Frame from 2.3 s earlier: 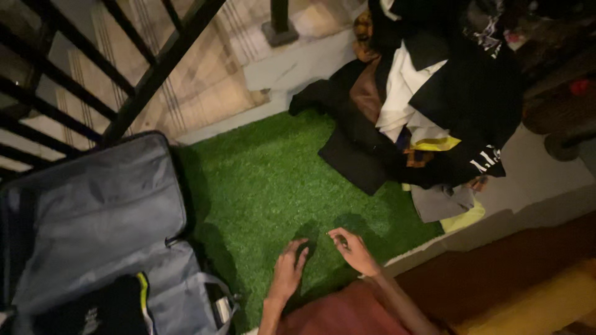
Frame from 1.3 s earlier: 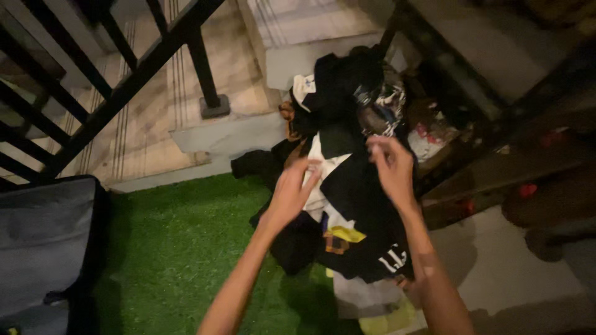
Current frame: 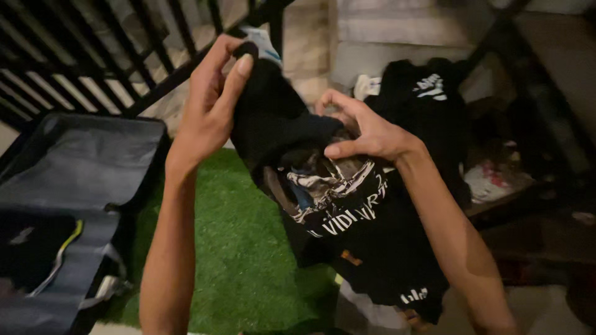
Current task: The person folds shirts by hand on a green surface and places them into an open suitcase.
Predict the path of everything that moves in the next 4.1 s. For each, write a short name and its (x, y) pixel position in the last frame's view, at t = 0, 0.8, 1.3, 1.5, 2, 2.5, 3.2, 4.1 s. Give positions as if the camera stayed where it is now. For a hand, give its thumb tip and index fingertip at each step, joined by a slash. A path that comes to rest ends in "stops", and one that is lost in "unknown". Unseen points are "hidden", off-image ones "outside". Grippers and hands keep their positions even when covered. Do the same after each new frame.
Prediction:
black long-sleeve shirt with white lettering: (312, 177) (185, 177) (197, 187) (201, 205) (165, 252) (145, 200) (126, 211) (241, 228)
left hand: (249, 61)/(251, 66) (99, 150)/(88, 143) (171, 184)/(177, 163) (202, 219)/(207, 203) (165, 243)/(190, 224) (51, 188)/(59, 165) outside (182, 270)/(171, 260)
right hand: (325, 151)/(321, 123) (279, 125)/(282, 116) (230, 207)/(232, 191) (174, 264)/(179, 242) (190, 264)/(183, 224) (276, 157)/(290, 158) (327, 170)/(346, 148) (289, 281)/(306, 279)

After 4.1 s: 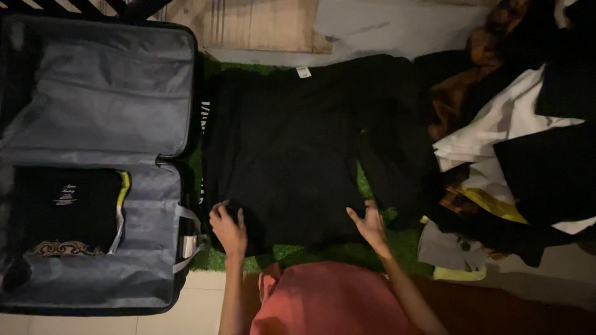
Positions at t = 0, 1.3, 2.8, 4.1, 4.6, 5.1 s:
black long-sleeve shirt with white lettering: (298, 158) (319, 193) (318, 167) (305, 165) (303, 167) (313, 176)
left hand: (240, 208)/(225, 199) (243, 264)/(225, 253) (249, 107)/(244, 95) (276, 174)/(259, 155) (258, 215)/(242, 196) (240, 257)/(220, 245)
right hand: (350, 210)/(365, 206) (400, 251)/(411, 249) (378, 87)/(383, 74) (331, 168)/(338, 148) (364, 206)/(373, 187) (390, 257)/(407, 248)

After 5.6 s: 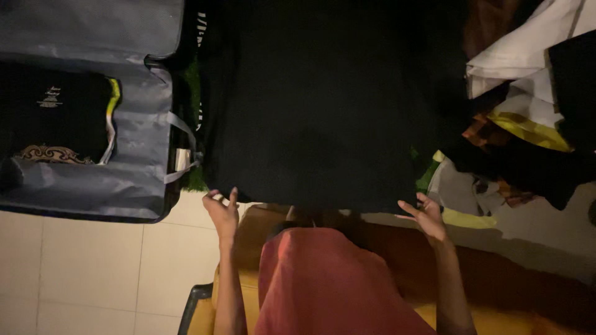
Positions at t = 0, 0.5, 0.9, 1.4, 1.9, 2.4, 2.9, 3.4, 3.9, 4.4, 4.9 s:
black long-sleeve shirt with white lettering: (317, 88) (321, 95) (324, 95) (322, 64) (317, 63) (320, 61) (317, 72) (320, 70) (318, 70) (320, 63) (319, 55)
left hand: (235, 190)/(216, 192) (230, 203)/(218, 215) (215, 190)/(212, 174) (215, 96)/(207, 88) (232, 120)/(222, 117) (222, 120)/(222, 123) (220, 150)/(216, 152) (226, 144)/(212, 137) (213, 81)/(191, 74) (194, 63)/(182, 61) (129, 4)/outside
right hand: (403, 203)/(412, 194) (412, 201)/(432, 193) (432, 172)/(427, 171) (428, 109)/(442, 95) (399, 135)/(408, 132) (404, 139)/(409, 136) (418, 141)/(417, 140) (423, 137)/(426, 134) (447, 83)/(464, 71) (434, 91)/(453, 86) (450, 94)/(453, 94)

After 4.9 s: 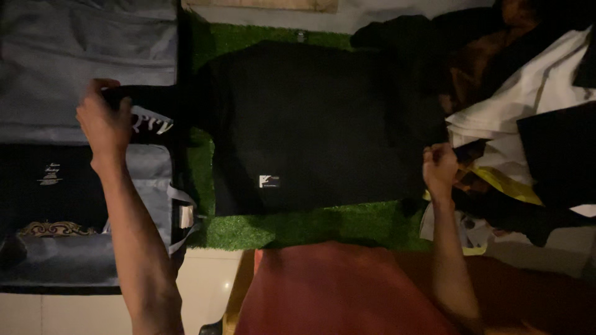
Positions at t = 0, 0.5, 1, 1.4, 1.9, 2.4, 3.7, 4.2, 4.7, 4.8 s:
black long-sleeve shirt with white lettering: (307, 128) (303, 130) (295, 126) (292, 121) (309, 135) (304, 153) (304, 165) (299, 163) (299, 165) (302, 167)
left hand: (125, 101)/(114, 87) (103, 100)/(110, 97) (111, 108)/(97, 105) (144, 129)/(121, 118) (224, 200)/(208, 201) (209, 226)/(202, 229) (203, 203)/(196, 203) (217, 228)/(196, 225) (212, 236)/(202, 235) (214, 240)/(206, 238)
right hand: (430, 149)/(433, 148) (477, 119)/(483, 120) (526, 85)/(525, 86) (454, 103)/(504, 81) (387, 194)/(405, 188) (388, 220)/(404, 210) (401, 184)/(411, 188) (387, 215)/(394, 212) (403, 224)/(403, 218) (401, 227)/(402, 222)

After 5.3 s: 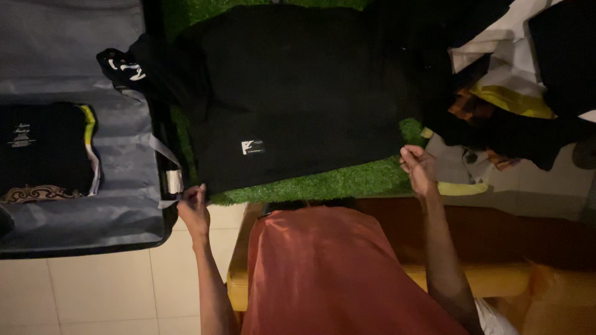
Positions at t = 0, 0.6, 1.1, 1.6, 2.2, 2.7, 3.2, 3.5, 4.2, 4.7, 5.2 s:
black long-sleeve shirt with white lettering: (293, 93) (295, 93) (295, 91) (294, 97) (297, 95) (295, 95) (289, 94) (287, 98) (278, 94) (275, 92) (286, 83)
left hand: (202, 185)/(200, 188) (203, 189)/(201, 189) (200, 191)/(200, 192) (205, 198)/(199, 199) (210, 196)/(204, 197) (207, 194)/(200, 193) (214, 194)/(194, 191) (278, 167)/(273, 151) (260, 172)/(236, 143) (256, 135)/(241, 114) (258, 100)/(234, 77)
right hand: (404, 150)/(402, 148) (401, 153)/(397, 152) (400, 148)/(396, 148) (398, 161)/(400, 153) (392, 165)/(398, 167) (402, 163)/(401, 155) (408, 145)/(409, 143) (362, 146)/(356, 133) (348, 139)/(372, 111) (347, 118)/(353, 96) (328, 85)/(337, 59)

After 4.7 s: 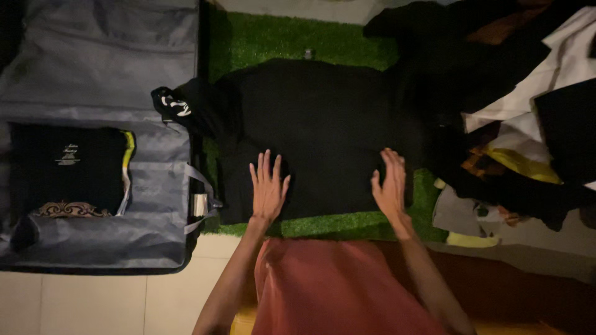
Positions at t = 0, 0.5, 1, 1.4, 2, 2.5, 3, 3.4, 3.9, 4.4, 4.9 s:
black long-sleeve shirt with white lettering: (312, 140) (322, 131) (319, 130) (313, 131) (299, 127) (304, 132) (289, 126) (302, 128) (308, 132) (334, 134) (332, 133)
left hand: (288, 176)/(278, 156) (294, 145)/(276, 122) (183, 84)/(154, 84) (144, 73)/(128, 68) (222, 124)/(215, 97) (222, 139)/(228, 122) (238, 157)/(216, 135) (236, 185)/(221, 168) (245, 176)/(230, 167) (313, 182)/(306, 166) (301, 160)/(292, 155)
right hand: (377, 171)/(384, 151) (361, 137)/(371, 115) (360, 138)/(369, 115) (342, 120)/(348, 103) (227, 124)/(218, 97) (254, 126)/(253, 117) (248, 88)/(242, 79) (262, 68)/(256, 62) (286, 57)/(282, 54) (384, 80)/(385, 75) (386, 110)/(395, 95)

